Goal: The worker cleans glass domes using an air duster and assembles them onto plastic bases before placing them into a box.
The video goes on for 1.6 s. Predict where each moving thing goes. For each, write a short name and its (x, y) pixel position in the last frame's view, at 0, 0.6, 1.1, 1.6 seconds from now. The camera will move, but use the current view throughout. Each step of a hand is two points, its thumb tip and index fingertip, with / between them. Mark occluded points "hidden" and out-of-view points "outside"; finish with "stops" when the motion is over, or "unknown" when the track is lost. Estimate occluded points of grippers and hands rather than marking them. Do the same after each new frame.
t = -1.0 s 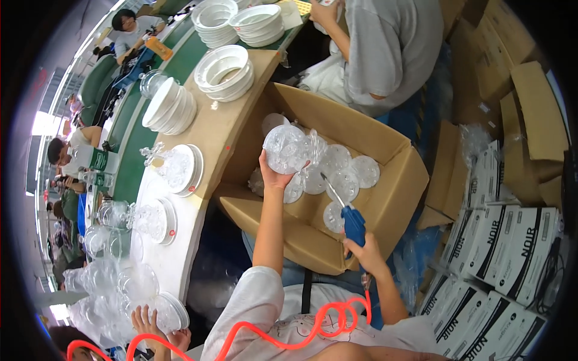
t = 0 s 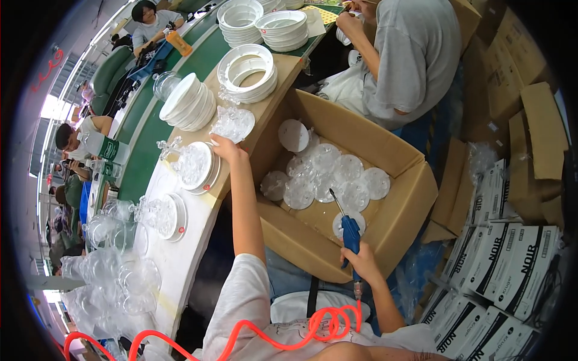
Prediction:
blue air duster gun: (350, 233) (351, 234) (344, 240) (338, 239)
left hand: (208, 134)/(215, 129) (302, 153)/(298, 146) (308, 129)/(296, 143) (277, 142)/(278, 144)

